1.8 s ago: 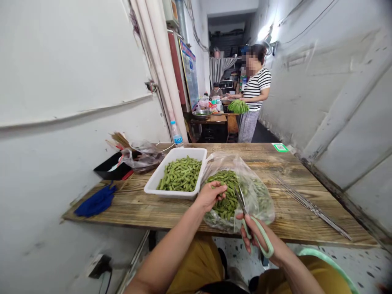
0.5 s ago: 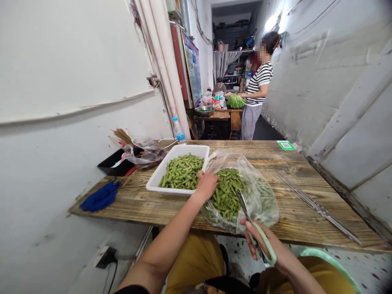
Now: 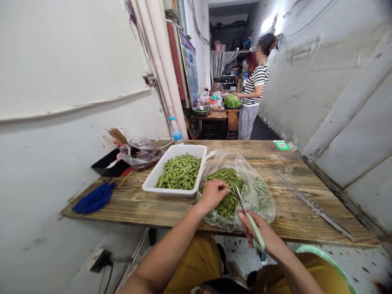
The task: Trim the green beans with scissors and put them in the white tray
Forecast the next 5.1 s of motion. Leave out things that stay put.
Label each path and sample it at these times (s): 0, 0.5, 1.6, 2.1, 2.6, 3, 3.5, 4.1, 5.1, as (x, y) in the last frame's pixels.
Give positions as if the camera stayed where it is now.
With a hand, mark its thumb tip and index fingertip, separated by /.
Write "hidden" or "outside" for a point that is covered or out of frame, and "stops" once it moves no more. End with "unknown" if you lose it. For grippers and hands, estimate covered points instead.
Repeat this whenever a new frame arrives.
scissors with pale green handles: (247, 215) (249, 219) (249, 222) (248, 224) (244, 221) (244, 221) (244, 221) (243, 221) (247, 222)
green bean pod: (228, 189) (233, 195) hidden hidden hidden hidden hidden hidden hidden
left hand: (229, 190)/(230, 189) (235, 197)/(234, 197) (193, 173)/(191, 166) (210, 181)/(213, 184) (231, 199)/(230, 197) (230, 192)/(224, 190) (233, 191)/(223, 194) (232, 193)/(222, 195) (230, 197)/(231, 200)
right hand: (238, 214)/(243, 227) (239, 217)/(241, 224) (240, 221)/(239, 223) (241, 221)/(238, 223) (236, 222)/(234, 223) (237, 219)/(235, 224) (237, 219)/(237, 233) (233, 221)/(236, 229) (239, 223)/(236, 224)

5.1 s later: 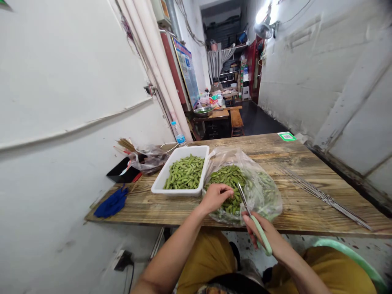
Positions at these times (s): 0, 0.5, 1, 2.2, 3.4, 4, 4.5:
scissors with pale green handles: (251, 216) (250, 216) (249, 217) (256, 218) (249, 217) (254, 221) (265, 223)
left hand: (233, 192)/(235, 195) (231, 187)/(229, 189) (235, 190)/(230, 191) (237, 185)/(238, 185) (231, 186)/(225, 189) (189, 168)/(186, 161) (240, 186)/(241, 189)
right hand: (243, 217)/(241, 218) (242, 216)/(240, 220) (241, 216)/(240, 226) (248, 218)/(246, 220) (243, 216)/(247, 234) (252, 212)/(246, 221) (262, 214)/(253, 218)

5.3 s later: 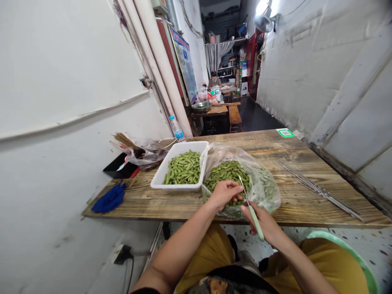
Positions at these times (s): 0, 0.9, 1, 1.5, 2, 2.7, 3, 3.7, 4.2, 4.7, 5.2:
green bean pod: (240, 191) (235, 189) (236, 190) (215, 177) hidden hidden hidden hidden hidden hidden hidden
green bean pod: hidden hidden hidden hidden hidden (235, 182) (234, 184) (236, 185) (239, 185) (197, 166) hidden
left hand: (245, 187)/(241, 188) (238, 186)/(232, 187) (239, 186)/(234, 187) (214, 174)/(212, 174) (225, 169)/(226, 169) (238, 183)/(236, 184) (239, 184)/(236, 189) (239, 182)/(234, 183) (240, 182)/(236, 183) (202, 165)/(200, 164) (220, 169)/(221, 171)

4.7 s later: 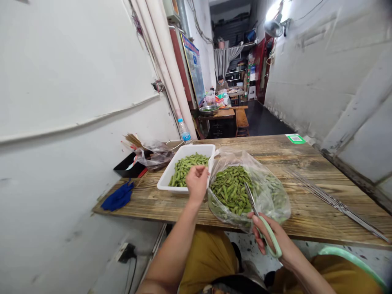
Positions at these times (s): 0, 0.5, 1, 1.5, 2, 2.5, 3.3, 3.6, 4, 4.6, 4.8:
scissors with pale green handles: (258, 216) (255, 227) (255, 212) (258, 215) (259, 216) (257, 216) (262, 221) (263, 219) (258, 214) (260, 217) (262, 217)
green bean pod: hidden hidden hidden hidden hidden hidden hidden (230, 171) (238, 189) (239, 191) (240, 187)
left hand: (209, 168)/(207, 168) (226, 174)/(228, 175) (244, 188)/(243, 190) (247, 192)/(244, 196) (240, 184)/(236, 186) (244, 191)/(237, 192) unknown
right hand: (250, 215)/(248, 216) (247, 227)/(245, 226) (249, 214)/(246, 215) (250, 218)/(250, 218) (253, 212)/(254, 228) (252, 208)/(247, 215) (258, 217)/(251, 221) (257, 216)/(253, 224) (249, 214)/(247, 215) (251, 219)/(250, 221) (252, 218)/(251, 219)

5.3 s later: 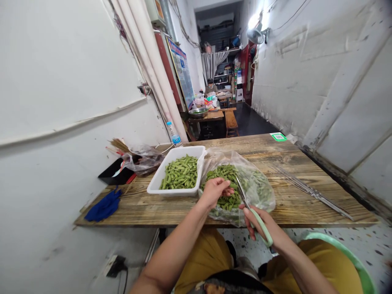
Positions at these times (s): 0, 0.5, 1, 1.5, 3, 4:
scissors with pale green handles: (250, 209) (250, 208) (244, 210) (251, 215) (246, 211) (267, 214)
left hand: (233, 181)/(227, 186) (230, 180)/(230, 182) (229, 187)/(231, 193) (190, 167)/(190, 163) (228, 186)/(224, 187) (242, 184)/(244, 186)
right hand: (243, 209)/(238, 212) (242, 209)/(239, 208) (237, 213)/(236, 213) (248, 213)/(242, 216) (238, 210)/(240, 222) (263, 204)/(257, 212)

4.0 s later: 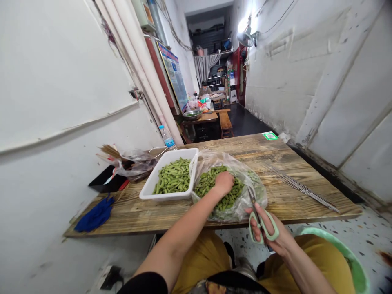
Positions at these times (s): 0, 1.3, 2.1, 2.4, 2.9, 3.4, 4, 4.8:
scissors with pale green handles: (257, 212) (231, 207) (228, 203) (229, 205) (228, 205) (227, 204) (246, 208) (240, 218)
green bean pod: hidden (213, 178) (212, 186) (211, 182) (210, 185) (210, 185) hidden hidden
left hand: (234, 185)/(236, 186) (215, 180)/(215, 179) (216, 185)/(212, 185) (213, 181)/(210, 183) (213, 183)/(208, 187) (209, 181)/(206, 184) (214, 187)/(213, 188) (218, 198)/(220, 197)
right hand: (253, 203)/(248, 211) (224, 209)/(225, 213) (220, 203)/(225, 209) (223, 202)/(226, 215) (220, 207)/(223, 212) (220, 204)/(225, 212) (241, 204)/(239, 209) (232, 220)/(231, 219)

